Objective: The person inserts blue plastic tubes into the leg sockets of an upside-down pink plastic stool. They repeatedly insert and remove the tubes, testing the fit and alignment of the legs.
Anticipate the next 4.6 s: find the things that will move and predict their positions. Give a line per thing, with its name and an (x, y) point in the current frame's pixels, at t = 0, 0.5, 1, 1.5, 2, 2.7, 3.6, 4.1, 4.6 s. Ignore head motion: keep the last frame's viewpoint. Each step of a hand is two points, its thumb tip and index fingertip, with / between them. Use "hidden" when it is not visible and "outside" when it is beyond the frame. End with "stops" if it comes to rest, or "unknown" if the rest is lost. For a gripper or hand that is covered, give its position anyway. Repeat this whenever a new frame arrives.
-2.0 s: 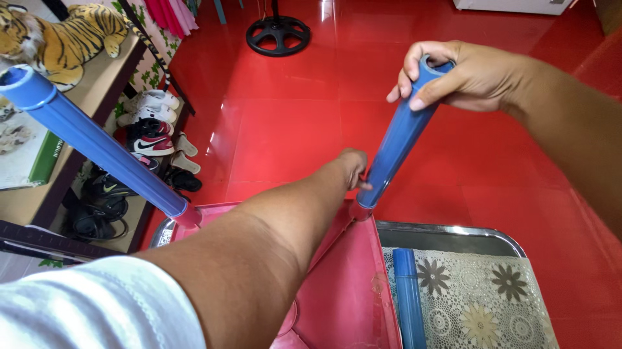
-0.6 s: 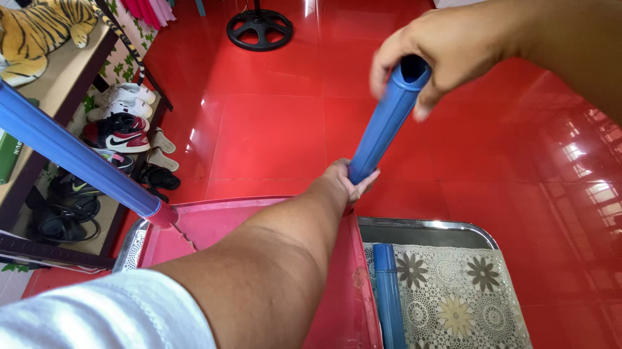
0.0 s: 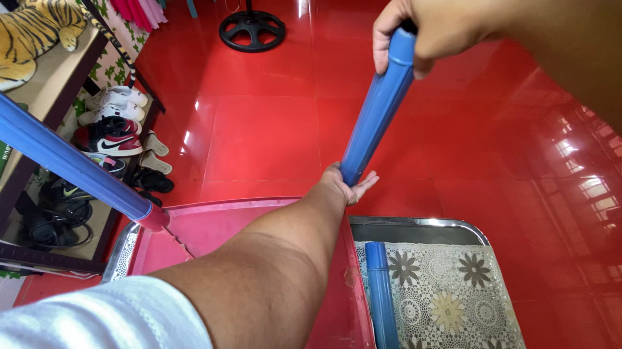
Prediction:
blue plastic tube: (376, 109) (425, 148) (474, 178) (468, 333) outside outside (376, 307) stops
left hand: (338, 162)/(357, 169) (335, 116)/(343, 124) (474, 71)/(452, 68) (416, 253)/(395, 253) (380, 336)/(366, 317) outside outside/(346, 325) outside/(257, 316) outside
right hand: (413, 78)/(385, 71) (500, 203)/(506, 194) (504, 305)/(544, 265) outside outside outside outside outside/(390, 317) outside

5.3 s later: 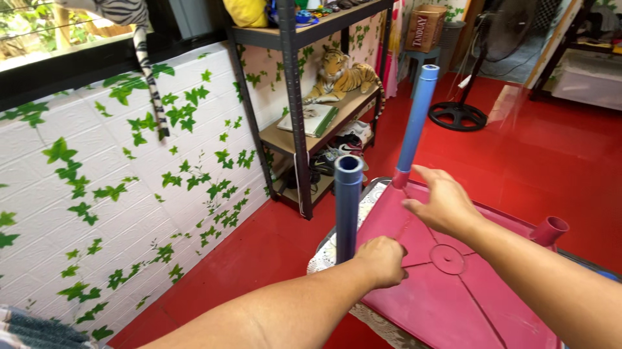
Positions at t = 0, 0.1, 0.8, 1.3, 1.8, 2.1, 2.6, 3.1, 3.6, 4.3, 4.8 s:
blue plastic tube: (347, 211) (347, 211) (345, 208) (349, 203) (346, 201) (342, 204) (341, 202) (349, 211) (370, 229) (368, 231) (363, 228)
left hand: (405, 278)/(399, 262) (391, 281)/(384, 266) (351, 255)/(340, 236) (353, 255)/(347, 234) (362, 239)/(361, 224) (356, 246)/(364, 231) (362, 240)/(370, 223) (351, 257)/(363, 233) (357, 257)/(359, 272) (343, 260)/(340, 279) (344, 259)/(341, 279)
right hand: (406, 205)/(416, 165) (375, 207)/(388, 165) (333, 198)/(333, 180) (338, 192)/(354, 165) (331, 169)/(351, 167) (336, 192)/(339, 173) (339, 178)/(347, 162) (331, 200)/(359, 180) (342, 224)/(352, 208) (338, 228)/(351, 217) (329, 226)/(344, 206)

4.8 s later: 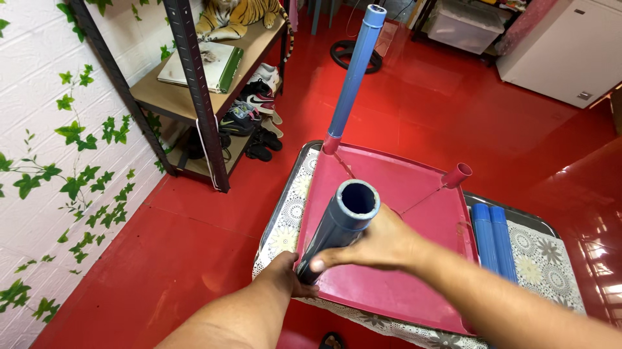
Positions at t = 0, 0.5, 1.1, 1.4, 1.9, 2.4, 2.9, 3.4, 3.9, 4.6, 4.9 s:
blue plastic tube: (334, 233) (334, 232) (346, 199) (412, 166) (398, 222) (444, 219) (525, 250) (558, 290) (525, 287) (514, 284) (513, 284)
left hand: (296, 254)/(294, 273) (296, 252)/(292, 279) (296, 256)/(304, 276) (320, 221)/(324, 253) (364, 111)/(381, 136) (492, 103)/(470, 120) (525, 155)/(505, 175) (551, 269)/(531, 270) (513, 327)/(522, 318) (511, 342)/(508, 315) (506, 334)/(493, 300)
right hand: (318, 268)/(327, 226) (351, 267)/(322, 231) (348, 218)/(359, 179) (417, 200)/(415, 152) (444, 289)/(441, 228) (486, 267)/(487, 255) (545, 298)/(543, 294) (568, 322)/(580, 328) (533, 311)/(543, 315) (523, 312)/(533, 311) (529, 317)/(542, 316)

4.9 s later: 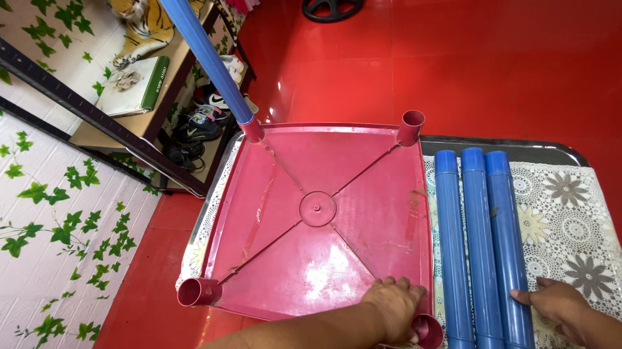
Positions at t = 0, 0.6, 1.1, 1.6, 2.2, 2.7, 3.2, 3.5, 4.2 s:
blue plastic tube: (508, 250) (489, 185) (489, 185) (489, 185) hidden hidden hidden hidden hidden
blue plastic tube: (209, 56) (209, 56) (209, 56) (209, 56) (200, 32) (221, 41) (232, 38) (223, 38) (223, 46)
left hand: (414, 343)/(416, 294) (348, 267)/(338, 196) (249, 228)/(221, 163) (208, 176)/(185, 126) (214, 123)/(196, 96) (222, 88)/(215, 65) (242, 105)/(225, 89) (229, 82)/(220, 72) (217, 63)/(219, 48)
right hand: (515, 296)/(546, 291) (440, 247)/(466, 194) (314, 218)/(312, 152) (235, 159)/(229, 101) (138, 10)/outside (150, 21)/outside (154, 2)/outside (145, 17)/outside (156, 13)/outside

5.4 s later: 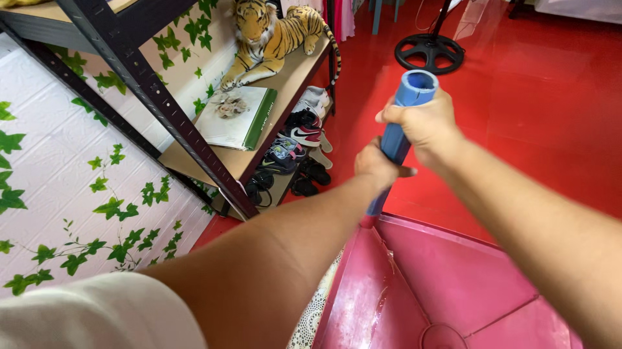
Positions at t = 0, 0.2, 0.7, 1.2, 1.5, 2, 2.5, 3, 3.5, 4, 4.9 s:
blue plastic tube: (395, 145) (396, 142) (397, 142) (393, 140) (387, 143) (389, 134) (390, 144) (388, 139) (390, 108) (450, 115) outside
left hand: (409, 175)/(386, 151) (390, 187)/(376, 160) (388, 186)/(378, 169) (396, 179)/(385, 155) (367, 222)/(354, 185) (376, 207)/(362, 180) (391, 182)/(369, 159) (397, 176)/(365, 152) (360, 167)/(361, 177) (366, 106)/(383, 118) outside
right hand: (379, 116)/(392, 99) (397, 128)/(393, 97) (371, 115)/(399, 99) (368, 106)/(404, 92) (387, 138)/(383, 109) (381, 121)/(395, 92) (383, 129)/(401, 102) (373, 111)/(400, 83) (390, 78)/(412, 37) (454, 149)/(525, 83) outside

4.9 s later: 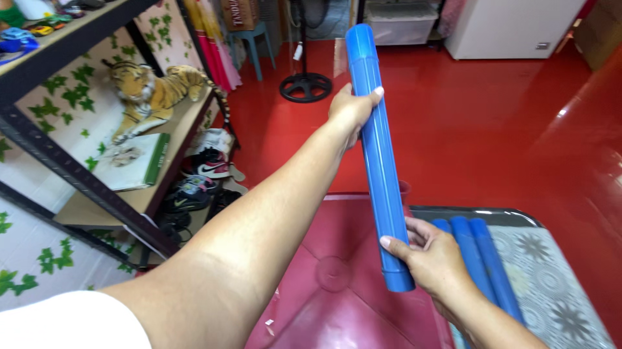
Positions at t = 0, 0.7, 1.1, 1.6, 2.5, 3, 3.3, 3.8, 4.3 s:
blue plastic tube: (444, 231) (444, 231) (444, 231) (444, 231) (467, 302) (463, 299) (471, 292) (468, 265) (456, 241)
blue plastic tube: (379, 160) (620, 304) (609, 320) (561, 306) (591, 314) (591, 314) (591, 314) (591, 314) (563, 301)
left hand: (381, 89)/(369, 87) (547, 274)/(509, 251) outside outside outside outside/(441, 345) outside/(438, 343) (522, 279)/(485, 263) (508, 265)/(474, 244)
right hand: (383, 238)/(392, 221) outside/(584, 346) outside outside outside outside outside (570, 336)/(570, 332) outside

